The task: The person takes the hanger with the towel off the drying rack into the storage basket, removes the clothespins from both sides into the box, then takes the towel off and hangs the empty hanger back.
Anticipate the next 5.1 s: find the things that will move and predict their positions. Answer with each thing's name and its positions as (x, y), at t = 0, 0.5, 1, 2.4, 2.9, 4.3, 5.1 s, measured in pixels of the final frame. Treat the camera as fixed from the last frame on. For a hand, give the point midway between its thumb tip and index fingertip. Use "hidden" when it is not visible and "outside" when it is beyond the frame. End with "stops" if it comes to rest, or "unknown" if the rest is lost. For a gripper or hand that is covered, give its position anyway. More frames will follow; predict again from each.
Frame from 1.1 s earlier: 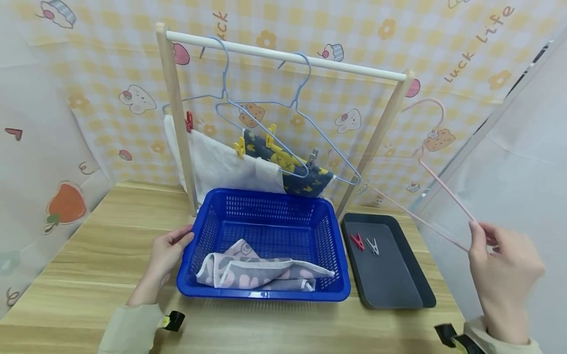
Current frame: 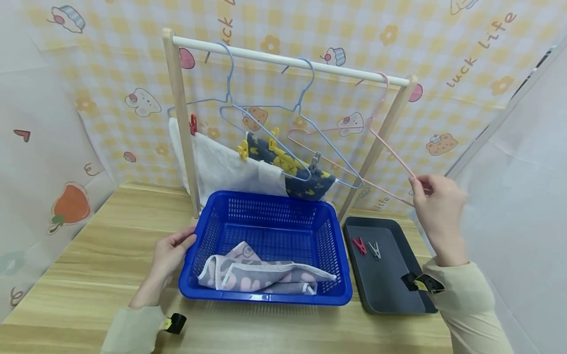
pink wire hanger: (363, 152) (354, 149) (349, 148) stops
blue wire hanger: (294, 139) (294, 139) (294, 139) (315, 105) (346, 115) (436, 134) (317, 145)
dark blue towel with yellow pattern: (292, 170) (292, 170) (292, 170) (299, 156) (325, 164) (386, 203) (301, 204)
gray clothespin: (315, 161) (315, 161) (315, 161) (335, 143) (368, 155) (458, 184) (357, 184)
yellow clothespin: (274, 139) (274, 139) (274, 139) (290, 112) (319, 120) (386, 148) (292, 163)
right hand: (414, 178) (402, 176) (364, 159) (358, 124) (399, 133) (509, 155) (386, 159)

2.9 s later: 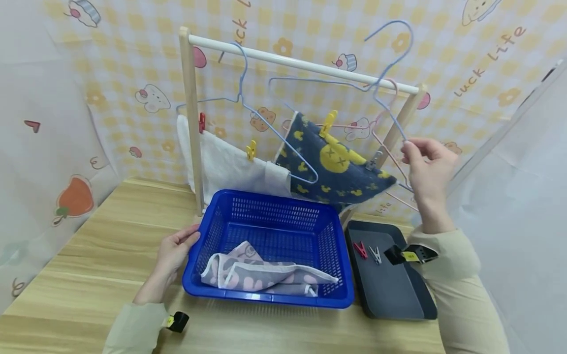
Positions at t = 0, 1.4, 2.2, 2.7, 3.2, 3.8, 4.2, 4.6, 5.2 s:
blue wire hanger: (356, 120) (445, 143) (327, 148) (293, 196) (285, 223) (285, 249) (285, 248) (282, 241) (282, 240)
dark blue towel with yellow pattern: (333, 167) (392, 209) (309, 207) (291, 242) (283, 265) (285, 275) (285, 275) (283, 270) (284, 270)
gray clothespin: (376, 160) (465, 193) (365, 188) (335, 223) (328, 251) (328, 282) (328, 280) (326, 264) (326, 264)
yellow clothespin: (328, 124) (394, 154) (300, 165) (273, 210) (269, 236) (270, 269) (270, 268) (270, 257) (270, 255)
left hand: (194, 230) (194, 231) (194, 231) (192, 224) (189, 221) (201, 249) (201, 251) (200, 246) (200, 242)
right hand: (407, 140) (516, 166) (395, 165) (356, 202) (344, 231) (338, 260) (334, 255) (335, 247) (320, 253)

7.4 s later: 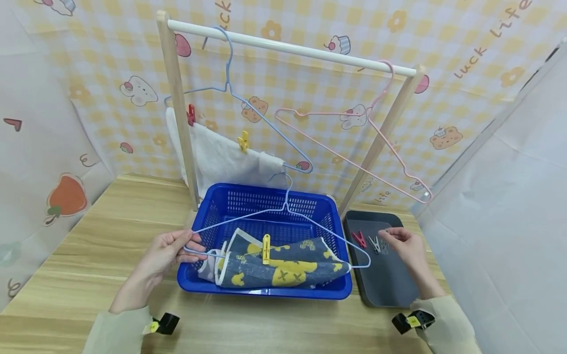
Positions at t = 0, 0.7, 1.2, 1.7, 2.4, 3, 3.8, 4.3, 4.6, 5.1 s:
right hand: (381, 234) (388, 241) (387, 243) (385, 246) (385, 245) (382, 230) (358, 225) (322, 228) (308, 230) (285, 236)

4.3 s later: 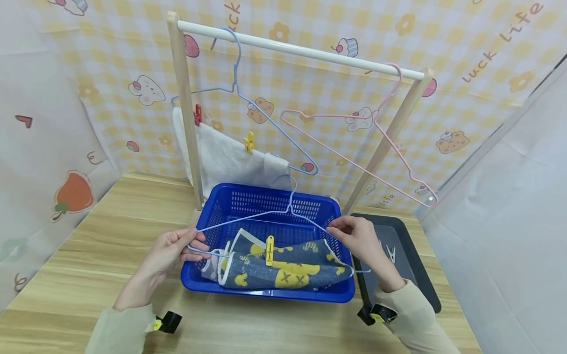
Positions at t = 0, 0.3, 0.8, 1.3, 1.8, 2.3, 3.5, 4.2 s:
yellow clothespin: (269, 250) (269, 250) (269, 250) (269, 251) (270, 249) (293, 236) (372, 243) (373, 264)
right hand: (326, 230) (311, 232) (288, 237) (265, 245) (267, 242) (292, 231) (371, 236) (371, 260)

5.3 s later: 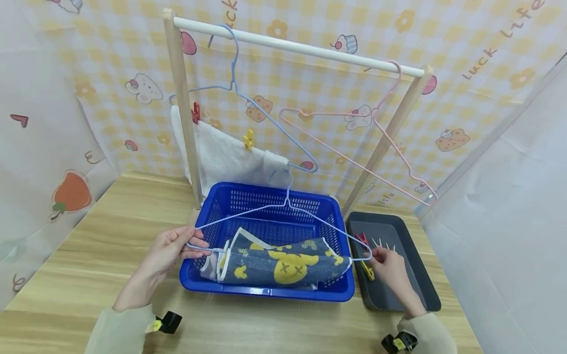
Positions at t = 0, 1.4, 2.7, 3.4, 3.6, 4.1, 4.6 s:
blue wire hanger: (282, 228) (282, 203) (283, 209) stops
left hand: (196, 233) (191, 214) (192, 218) stops
right hand: (365, 258) (328, 276) (335, 243) (331, 250) (328, 246) (323, 267) (318, 249)

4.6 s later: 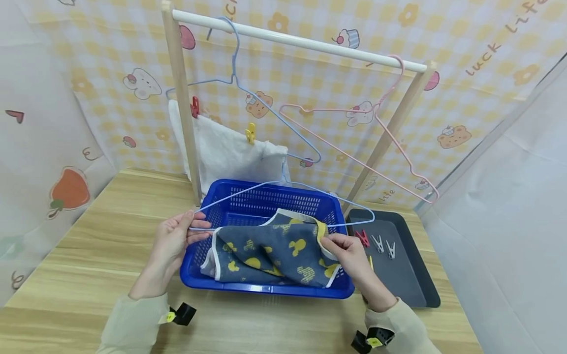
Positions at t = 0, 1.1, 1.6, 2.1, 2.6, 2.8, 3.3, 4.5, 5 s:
blue wire hanger: (283, 205) (284, 204) (284, 211) (285, 218) (293, 231) (301, 234) (357, 227) (350, 134) (340, 133)
left hand: (195, 213) (196, 213) (194, 217) (194, 222) (203, 226) (210, 226) (180, 217) (192, 221) (193, 221)
right hand: (319, 245) (296, 259) (313, 257) (346, 226) (354, 236) (366, 240) (427, 239) (409, 152) (374, 145)

